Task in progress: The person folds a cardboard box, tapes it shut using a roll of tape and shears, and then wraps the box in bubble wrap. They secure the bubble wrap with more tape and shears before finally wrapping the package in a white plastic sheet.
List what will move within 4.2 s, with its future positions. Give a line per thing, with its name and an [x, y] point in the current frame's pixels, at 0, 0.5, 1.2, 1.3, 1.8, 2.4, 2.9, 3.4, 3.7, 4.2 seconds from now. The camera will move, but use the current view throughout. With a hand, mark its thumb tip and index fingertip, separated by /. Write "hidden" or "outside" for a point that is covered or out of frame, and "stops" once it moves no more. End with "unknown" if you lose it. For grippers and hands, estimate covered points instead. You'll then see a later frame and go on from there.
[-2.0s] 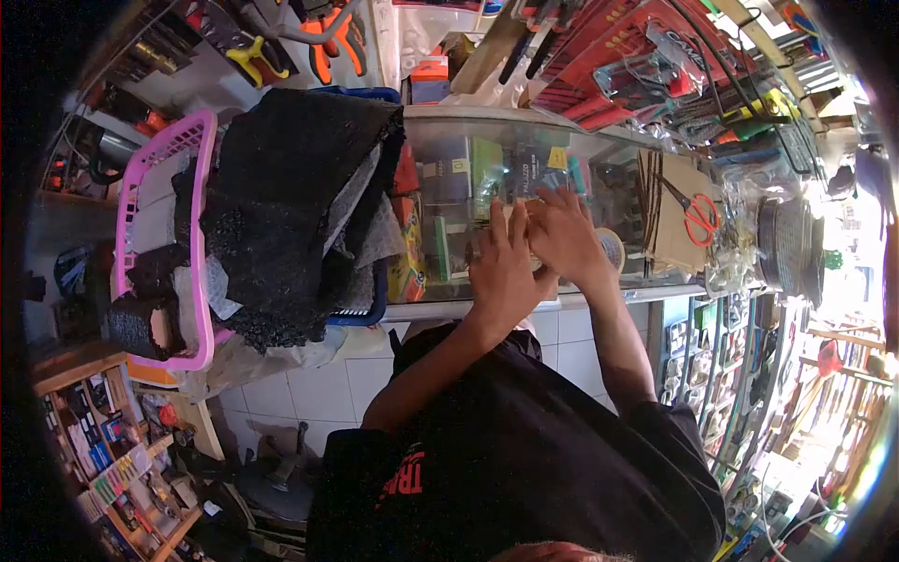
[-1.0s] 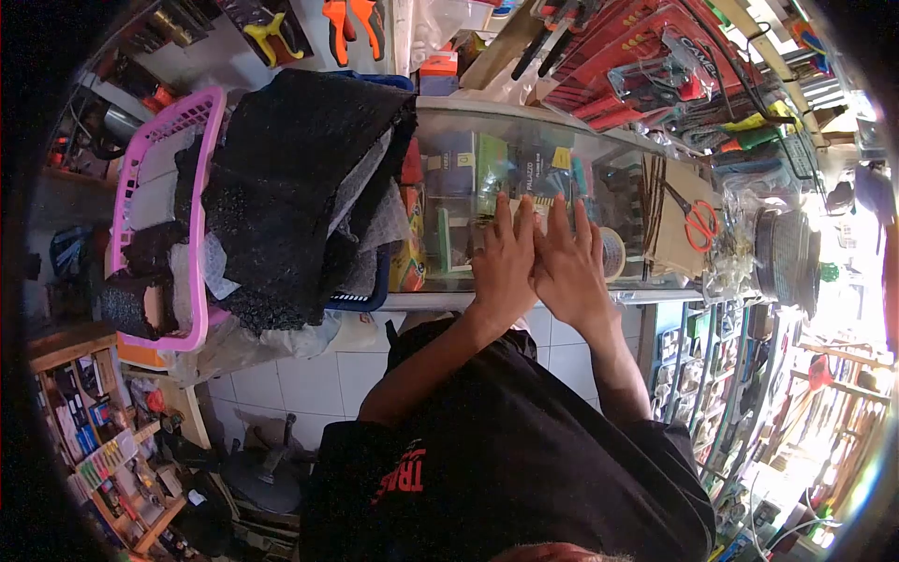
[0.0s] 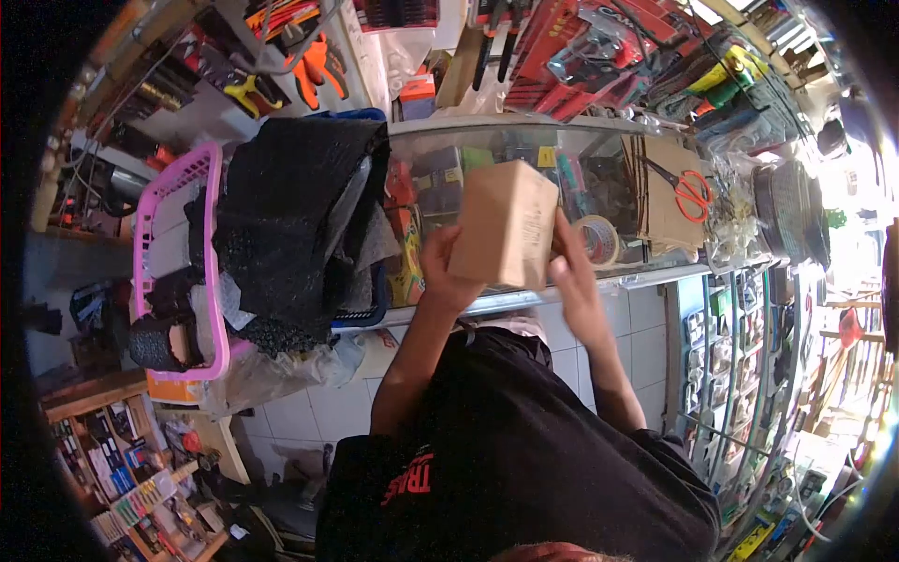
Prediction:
small cardboard box: [506, 225] [490, 204] [468, 203] [466, 201] [484, 207] [488, 210] [455, 193] [505, 249] [524, 283] [690, 210]
left hand: [441, 231]/[480, 206] [435, 210]/[478, 184] [418, 230]/[452, 194] [422, 234]/[446, 195] [435, 239]/[461, 199] [434, 232]/[459, 197] [423, 215]/[431, 182] [509, 292]/[509, 198] [516, 322]/[513, 230] [343, 286]/[312, 245]
right hand: [550, 259]/[556, 215] [512, 305]/[524, 238] [489, 254]/[513, 185] [488, 264]/[509, 198] [508, 266]/[515, 216] [523, 277]/[525, 221] [526, 306]/[527, 276] [538, 267]/[582, 200] [546, 325]/[536, 248] [683, 240]/[716, 224]

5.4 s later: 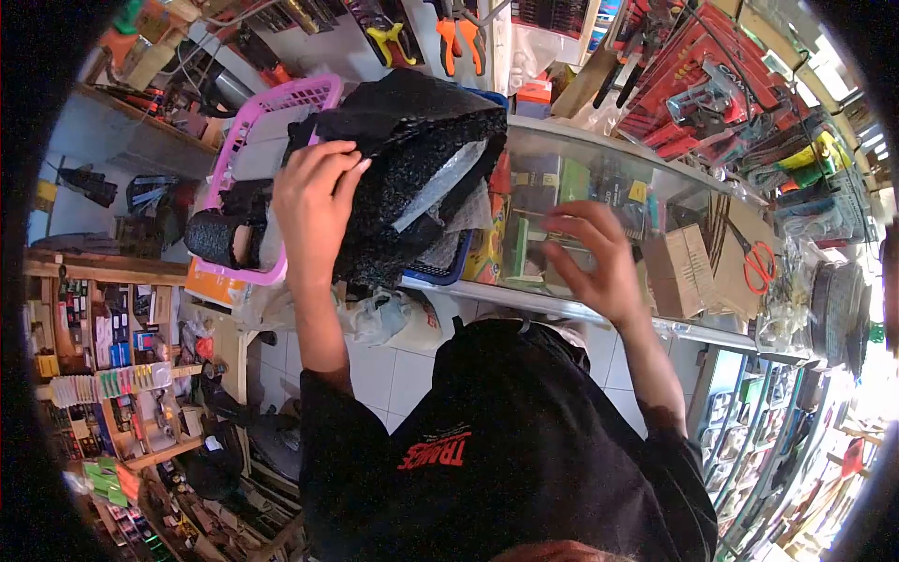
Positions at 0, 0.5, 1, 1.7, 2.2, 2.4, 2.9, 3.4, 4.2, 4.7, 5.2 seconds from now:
long clear bubble wrap sheet: hidden hidden hidden hidden [424, 177] [424, 177] [379, 145] [326, 199] [259, 109] [179, 353] [275, 433]
black bubble wrap sheets: [400, 155] [395, 155] [403, 144] [404, 140] [392, 121] [399, 86] [397, 71] [397, 93] [420, 102] [407, 107] [417, 124]
left hand: [364, 163]/[351, 159] [365, 160]/[357, 153] [363, 161]/[356, 155] [372, 165]/[361, 162] [334, 174]/[320, 157] [288, 215]/[262, 216] [331, 201]/[325, 190] [218, 252]/[221, 243] [186, 77]/[193, 71] unknown
right hand: [550, 249]/[550, 222] [438, 176]/[423, 151] [448, 101]/[448, 91] [443, 163]/[407, 98] [434, 150]/[424, 113] [446, 93]/[450, 80] [430, 89]/[447, 85] [443, 100]/[449, 83] [428, 142]/[436, 99] [409, 185]/[419, 128] [447, 410]/[390, 348]

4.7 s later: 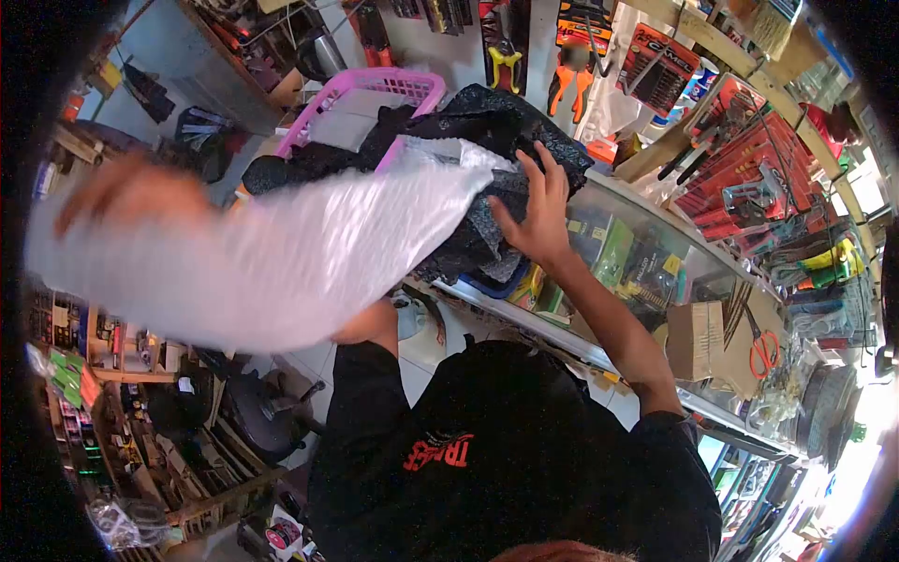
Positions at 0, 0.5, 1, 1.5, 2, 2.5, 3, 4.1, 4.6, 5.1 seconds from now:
small cardboard box: [695, 340] [695, 340] [695, 340] [695, 340] [695, 340] [695, 340] [701, 341] [612, 280] [609, 275] [604, 280]
long clear bubble wrap sheet: [267, 260] [351, 373] [573, 378] [607, 303] [597, 271] [604, 255] [609, 268] [582, 306] [581, 305] [609, 254]
black bubble wrap sheets: [499, 129] [503, 149] stops
left hand: [76, 233]/[82, 197] [265, 308]/[286, 311] [515, 489]/[545, 492] [563, 406]/[584, 409] [574, 390]/[602, 340] [570, 331]/[592, 312] [598, 343]/[623, 298] [516, 353]/[559, 345] [524, 344]/[555, 343] [575, 301]/[577, 295]
right hand: [495, 199]/[521, 152] [494, 402]/[455, 333] [643, 308]/[635, 292] [672, 259]/[671, 227] [591, 288]/[617, 265] [604, 289]/[630, 247] [684, 379]/[719, 356] [627, 328]/[634, 285] [623, 320]/[627, 280] [628, 332]/[627, 288]

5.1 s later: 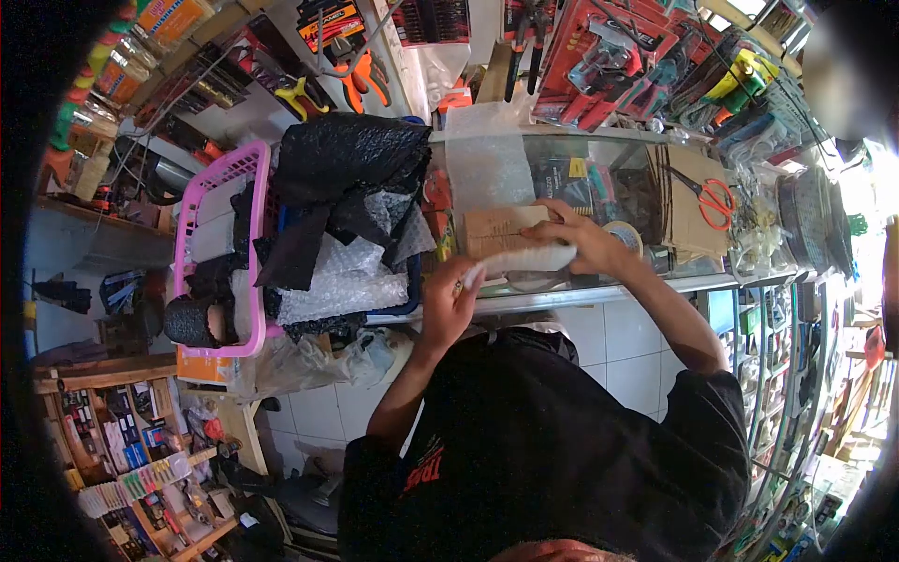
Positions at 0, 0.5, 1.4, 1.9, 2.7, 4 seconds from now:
left hand: [479, 274]/[478, 266] [486, 258]/[490, 243] [482, 303]/[480, 296] [483, 215]/[477, 196] [469, 211]/[457, 228] [476, 220]/[479, 218]
right hand: [556, 267]/[527, 228] [560, 273]/[532, 236] [560, 275]/[532, 238] [548, 268]/[535, 219] [537, 213]/[554, 219] [539, 207]/[552, 216]

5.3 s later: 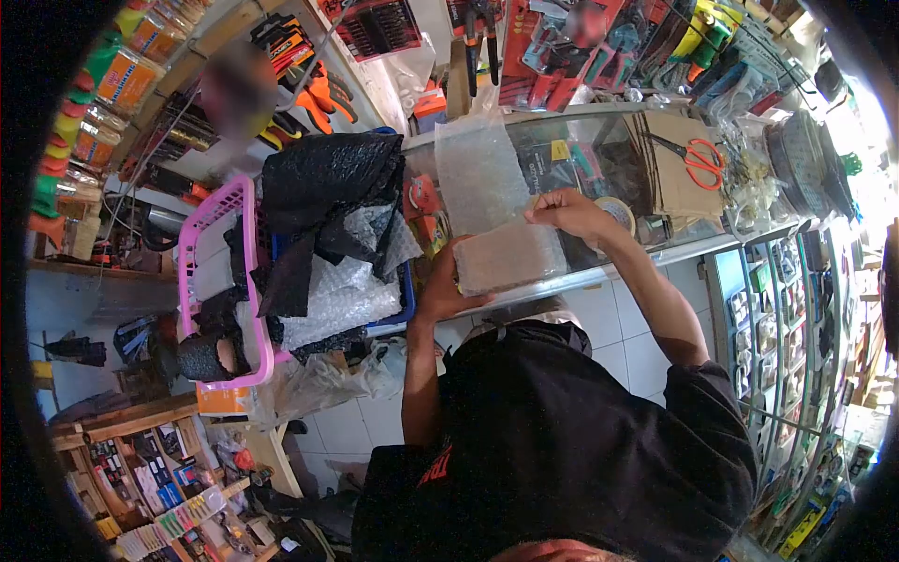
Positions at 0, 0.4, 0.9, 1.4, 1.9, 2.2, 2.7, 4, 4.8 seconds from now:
small cardboard box: [510, 259] [509, 262] [506, 263] [499, 263] [506, 251] [503, 239] [495, 236] [509, 234] [505, 244]
long clear bubble wrap sheet: [492, 211] [493, 215] [493, 212] [491, 212] [488, 214] [492, 208] [496, 204] [507, 196] [503, 202]
left hand: [494, 299]/[473, 241] [495, 301]/[475, 243] [497, 303]/[477, 244] [497, 302]/[473, 243] [421, 247]/[436, 212] [439, 237]/[435, 213] [434, 240]/[434, 215] [521, 267]/[500, 209] [518, 280]/[498, 215]
right hand: [525, 217]/[536, 226] [533, 218]/[528, 216] [537, 297]/[530, 245] [526, 289]/[510, 246] [517, 250]/[510, 214] [510, 230]/[506, 200] [500, 226]/[503, 205] [519, 249]/[512, 194] [525, 271]/[518, 232]

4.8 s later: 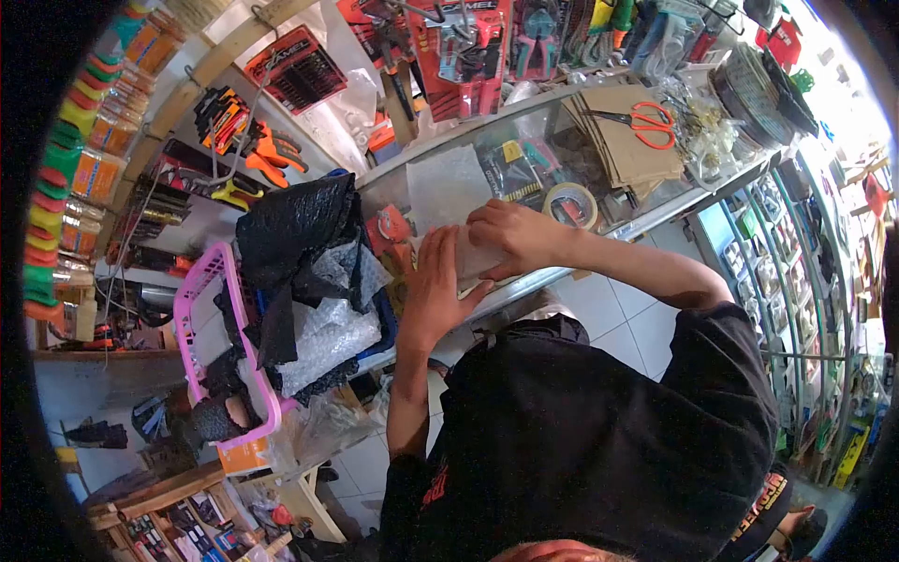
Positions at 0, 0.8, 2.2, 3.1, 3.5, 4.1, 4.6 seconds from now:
small cardboard box: [466, 253] [457, 228] [461, 233] [465, 235] [465, 232] [450, 209] [462, 208]
long clear bubble wrap sheet: [455, 214] [451, 216] [454, 225] [463, 231] [464, 227] [449, 206] [461, 206]
left hand: [488, 285]/[453, 227] [505, 289]/[479, 242] [475, 257]/[468, 221] [444, 215]/[437, 205] [441, 216]/[437, 207] [446, 243]/[450, 223] [451, 234]/[451, 198]
right hand: [493, 274]/[477, 238] [461, 211]/[465, 207] [455, 196]/[452, 190] [468, 205]/[456, 199] [471, 209]/[465, 199] [498, 220]/[473, 212] [502, 224]/[482, 216]

